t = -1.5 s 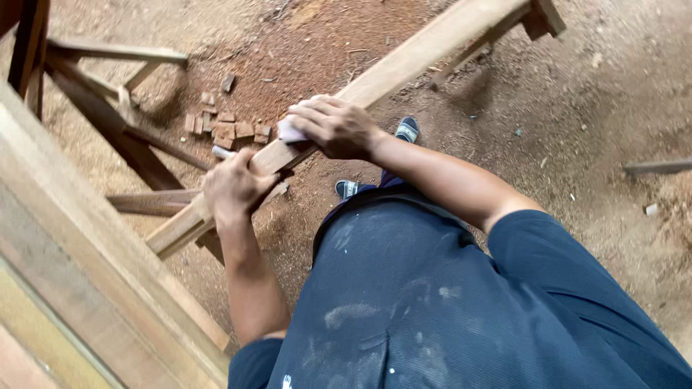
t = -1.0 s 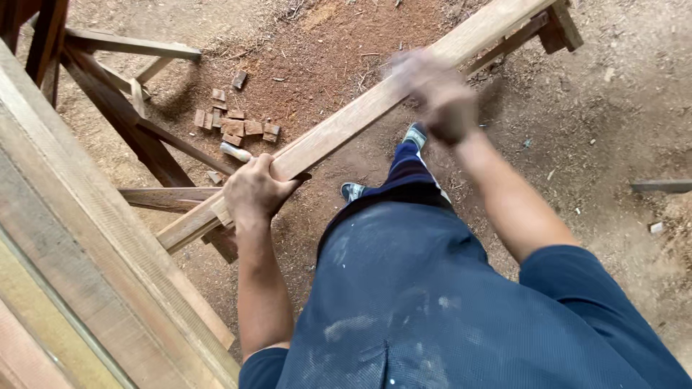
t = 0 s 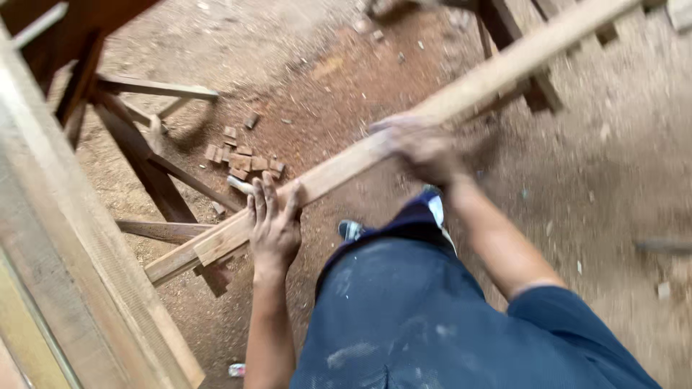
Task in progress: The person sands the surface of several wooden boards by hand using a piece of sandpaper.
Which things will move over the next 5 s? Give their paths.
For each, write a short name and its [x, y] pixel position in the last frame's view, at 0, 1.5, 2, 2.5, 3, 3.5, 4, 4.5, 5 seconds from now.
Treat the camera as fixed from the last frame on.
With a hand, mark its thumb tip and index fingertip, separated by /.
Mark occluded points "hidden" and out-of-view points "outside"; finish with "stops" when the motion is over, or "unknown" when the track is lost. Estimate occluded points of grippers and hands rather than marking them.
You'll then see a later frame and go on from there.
long wooden board: [416, 121] [364, 174] [365, 169] [359, 170] [340, 159] [328, 164] [316, 175] [290, 183] [285, 184]
piece of sandpaper: [389, 125] [454, 121] [452, 119] [464, 112] [501, 59] [473, 61] [507, 53] [393, 99] [386, 75]
left hand: [295, 204]/[300, 175] [402, 183]/[382, 141] [397, 166]/[391, 150] [403, 169]/[384, 142] [402, 126]/[386, 118] [410, 124]/[394, 89] [357, 149]/[349, 129] [304, 171]/[283, 186] [315, 225]/[257, 201]
right hand: [392, 144]/[389, 137] [457, 132]/[449, 118] [457, 138]/[449, 125] [468, 131]/[464, 114] [500, 70]/[502, 55] [472, 81]/[465, 70] [495, 83]/[497, 58] [386, 137]/[392, 88] [377, 92]/[391, 76]

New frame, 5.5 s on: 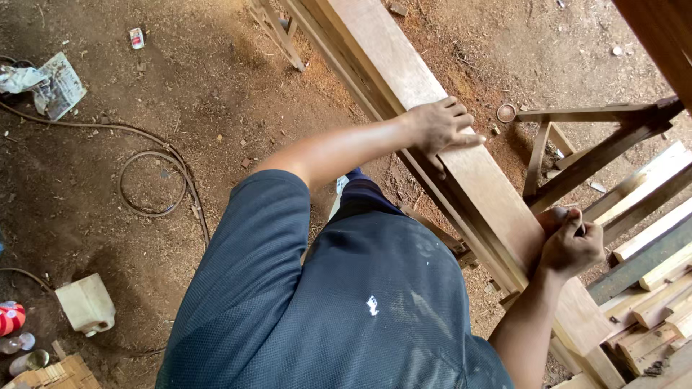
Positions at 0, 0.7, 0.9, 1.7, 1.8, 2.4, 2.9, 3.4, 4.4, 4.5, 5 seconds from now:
long wooden board: [449, 140] [428, 126] [447, 144] [456, 163] [472, 172] [484, 189] [476, 180] [481, 183] [467, 155] [465, 155] [455, 166]
piece of sandpaper: [575, 227] [536, 259] [577, 331] [564, 324] [551, 310] [548, 330] [555, 336] [524, 266] [497, 233] [480, 235] [405, 57]
left hand: [444, 180]/[482, 139] [422, 188]/[476, 144] [438, 208]/[492, 159] [447, 222]/[484, 175] [465, 249]/[522, 212] [485, 266]/[549, 271] [477, 264]/[539, 260] [481, 266]/[549, 249] [474, 225]/[506, 214] [470, 230]/[491, 220] [396, 64]/[404, 53]
right hand: [575, 217]/[570, 235] [511, 249]/[558, 242] [513, 247]/[560, 248] [549, 296]/[567, 325] [523, 284]/[549, 315] [525, 309]/[553, 335] [544, 315]/[562, 336] [493, 264]/[529, 271] [460, 231]/[484, 220] [496, 239]/[490, 231] [478, 203]/[506, 192]

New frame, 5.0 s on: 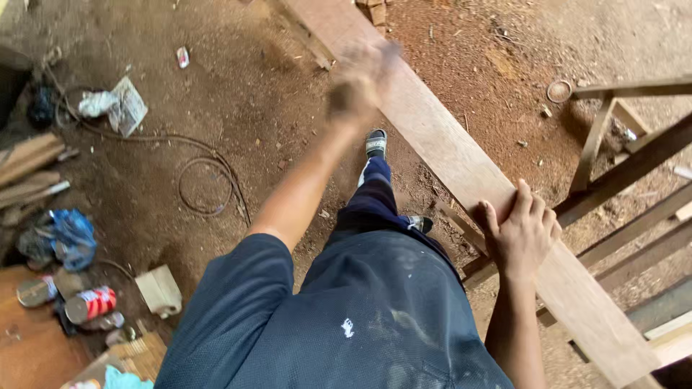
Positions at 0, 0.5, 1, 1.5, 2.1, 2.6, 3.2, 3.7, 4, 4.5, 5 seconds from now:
long wooden board: [460, 162] [474, 151] [507, 166] [501, 171] [482, 194] [516, 215] [504, 206] [510, 203] [509, 203] [513, 199] [516, 202]
piece of sandpaper: [384, 57] [332, 21] [453, 53] [419, 65] [415, 110] [366, 65] [391, 37] [402, 29] [375, 66] [397, 49] [414, 37]
left hand: [374, 67]/[383, 53] [348, 63]/[367, 51] [442, 69]/[457, 64] [413, 72]/[417, 66] [364, 49]/[373, 50] [346, 73]/[359, 62] [378, 45]/[385, 33] [395, 41]/[398, 21] [360, 66]/[372, 58] [376, 59]/[385, 43] [399, 41]/[408, 28]
right hand: [487, 201]/[525, 184] [462, 180]/[517, 140] [453, 184]/[523, 142] [467, 200]/[533, 158] [396, 178]/[439, 119] [378, 115]/[412, 55] [378, 126]/[400, 64] [383, 131]/[421, 60] [383, 131]/[420, 59] [386, 130]/[422, 58] [389, 135]/[425, 63]

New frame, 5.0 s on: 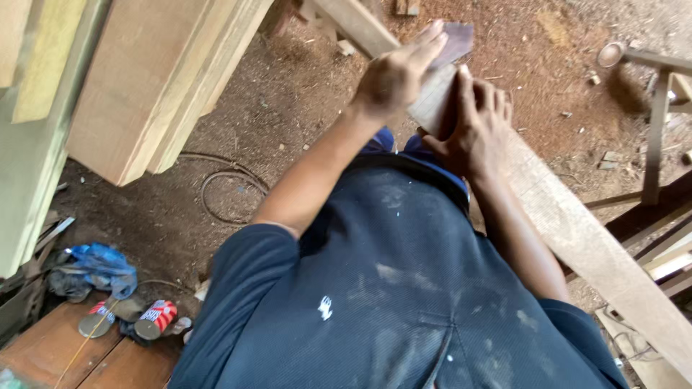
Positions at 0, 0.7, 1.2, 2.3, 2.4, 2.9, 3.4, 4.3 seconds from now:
long wooden board: [568, 221] [549, 208] [533, 152] [540, 175] [544, 179] [531, 162] [533, 193] [513, 186]
piece of sandpaper: [452, 42] [385, 63] [453, 122] [488, 134] [426, 49] [528, 171] [589, 252] [496, 177]
left hand: [435, 47]/[445, 32] [365, 80]/[371, 55] [433, 115]/[460, 110] [471, 137]/[494, 134] [423, 69]/[444, 52] [508, 206]/[537, 164] [450, 108]/[463, 61] [472, 124]/[491, 99]
right hand: [422, 146]/[465, 71] [468, 101]/[493, 61] [526, 122]/[539, 139] [605, 127]/[572, 96] [605, 128]/[573, 97] [585, 151]/[603, 117] [574, 186]/[630, 190] [468, 138]/[509, 110]

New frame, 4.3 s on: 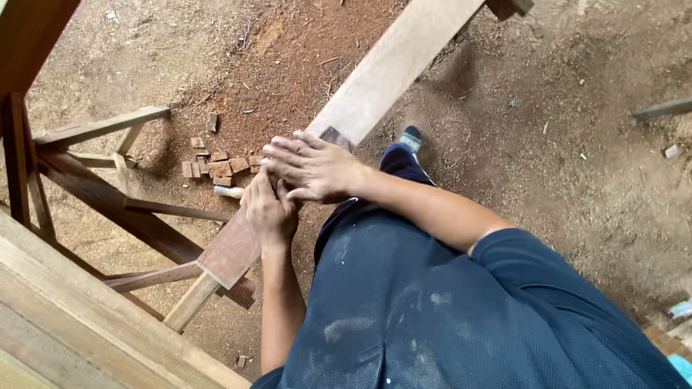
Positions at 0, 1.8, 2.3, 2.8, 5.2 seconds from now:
long wooden board: [346, 117] [360, 125] [372, 121] [358, 126] [350, 118]
piece of sandpaper: [334, 140] [410, 79] [465, 36] [472, 5] [427, 33]
left hand: [283, 178]/[265, 160] [382, 143]/[344, 94] [446, 104]/[403, 44] [357, 171]/[325, 135] [360, 115]/[332, 120]
right hand: [295, 180]/[270, 146] [361, 126]/[341, 77] [411, 58]/[410, 4] [414, 59]/[423, 1] [363, 125]/[351, 71]

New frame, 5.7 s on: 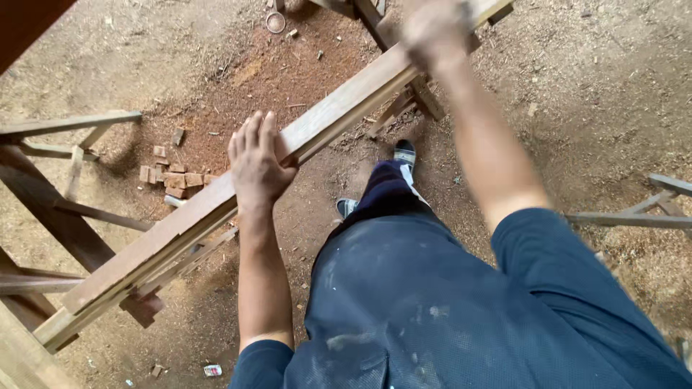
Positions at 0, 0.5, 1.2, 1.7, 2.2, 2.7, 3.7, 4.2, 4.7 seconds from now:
long wooden board: [297, 138] [300, 143] [302, 142] [305, 150] [303, 161] [300, 171] [301, 173] [296, 168] [271, 194]
piece of sandpaper: [460, 13] [471, 0] [407, 51] outside [310, 150] [244, 192] [182, 252] [165, 242] [160, 293]
left hand: [299, 158]/[271, 116] [333, 164]/[294, 133] [342, 142]/[298, 127] [304, 166]/[260, 147] unknown
right hand: [365, 43]/outside [431, 27]/outside [356, 101]/[354, 39] [439, 38]/outside [291, 220]/[269, 155] [248, 273]/[214, 210] [178, 345]/[135, 280] [157, 325]/[128, 272] [157, 317]/[124, 269]

